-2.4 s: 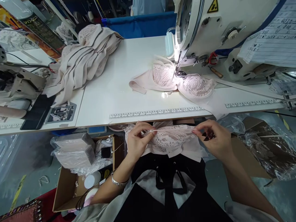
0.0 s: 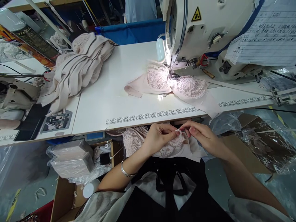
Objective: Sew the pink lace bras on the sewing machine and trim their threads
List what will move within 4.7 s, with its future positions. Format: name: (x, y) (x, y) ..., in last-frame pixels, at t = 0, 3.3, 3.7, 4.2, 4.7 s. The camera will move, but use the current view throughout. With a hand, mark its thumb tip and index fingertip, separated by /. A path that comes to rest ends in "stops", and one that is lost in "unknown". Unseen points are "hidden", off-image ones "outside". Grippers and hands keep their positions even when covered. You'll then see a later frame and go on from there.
pink lace bra: (178, 146) (148, 133) stops
left hand: (183, 132)/(180, 136) (163, 87)/(165, 92) (166, 86)/(166, 88) (161, 81)/(165, 85) (167, 85)/(166, 88)

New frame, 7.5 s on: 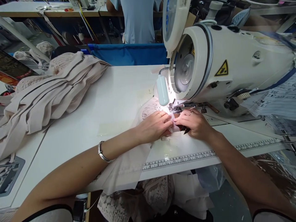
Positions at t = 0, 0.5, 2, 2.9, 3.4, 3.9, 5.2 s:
pink lace bra: (154, 117) (154, 114) (150, 110) (146, 100) (144, 98) stops
pink lace bra: hidden hidden hidden hidden hidden (92, 162) (161, 159)
thread snips: (185, 129) (184, 129) (188, 128) (184, 123) (198, 137) (235, 175) (174, 162)
left hand: (172, 130)/(170, 125) (169, 121)/(167, 123) (169, 127)/(173, 121) (158, 110)/(164, 108) unknown
right hand: (182, 120)/(175, 125) (182, 120)/(173, 123) (182, 121)/(176, 125) (185, 119)/(176, 123) (196, 135)/(185, 136) (189, 176)/(188, 184) (157, 167)/(167, 166)

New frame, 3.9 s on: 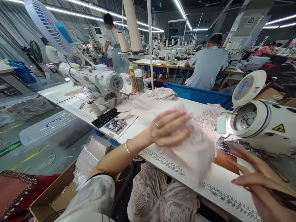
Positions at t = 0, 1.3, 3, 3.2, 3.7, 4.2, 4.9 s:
pink lace bra: (183, 136) (201, 172) (198, 160) (207, 172) (223, 176) (224, 182) (222, 182)
thread snips: (280, 197) (215, 181) (216, 184) (224, 188) (225, 172) (225, 159) (219, 161)
left hand: (178, 128)/(184, 128) (201, 181)/(190, 187) unknown
right hand: (234, 181)/(229, 193) (199, 173)/(205, 183) (206, 179)/(211, 191) (217, 182)/(219, 191) (225, 156)/(228, 161) (223, 157)/(226, 160) (225, 159)/(217, 151)

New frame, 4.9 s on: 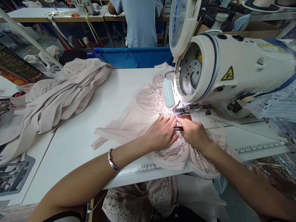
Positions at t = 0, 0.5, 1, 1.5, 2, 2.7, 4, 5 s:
pink lace bra: (186, 148) (186, 148) (186, 147) (181, 140) (180, 138) (178, 135) (178, 132) (179, 125)
thread snips: (179, 128) (179, 127) (182, 127) (179, 123) (193, 134) (187, 129) (190, 130) (188, 123)
left hand: (179, 135)/(176, 119) (179, 133)/(174, 118) (173, 133)/(178, 130) (172, 129)/(172, 128) (174, 132)/(176, 132) (179, 138)/(175, 128) (180, 136)/(176, 126) (178, 131)/(172, 121)
right hand: (183, 124)/(175, 119) (183, 123)/(175, 117) (186, 123)/(176, 119) (183, 121)/(179, 122) (188, 130)/(188, 129) (190, 127)/(176, 118) (196, 127)/(177, 121) (188, 121)/(176, 118)

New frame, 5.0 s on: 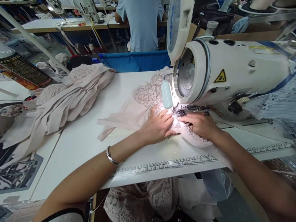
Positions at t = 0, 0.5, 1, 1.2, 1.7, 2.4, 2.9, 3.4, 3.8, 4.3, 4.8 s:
pink lace bra: (149, 92) (147, 86) (101, 79) (101, 83) (84, 74) outside hidden hidden hidden hidden hidden
thread snips: (188, 124) (202, 127) (152, 133) (141, 113) (143, 107) (170, 184) outside (209, 221) outside outside outside
left hand: (178, 132)/(172, 122) (147, 87)/(142, 85) (63, 58)/(88, 52) (62, 60)/(82, 50) (28, 42)/(56, 35) (119, 215)/(132, 211) outside outside outside outside outside
right hand: (188, 122)/(176, 120) (199, 124)/(193, 124) (147, 122)/(148, 138) (138, 101)/(139, 111) (142, 92)/(142, 106) (149, 188)/(165, 190) outside outside outside outside outside

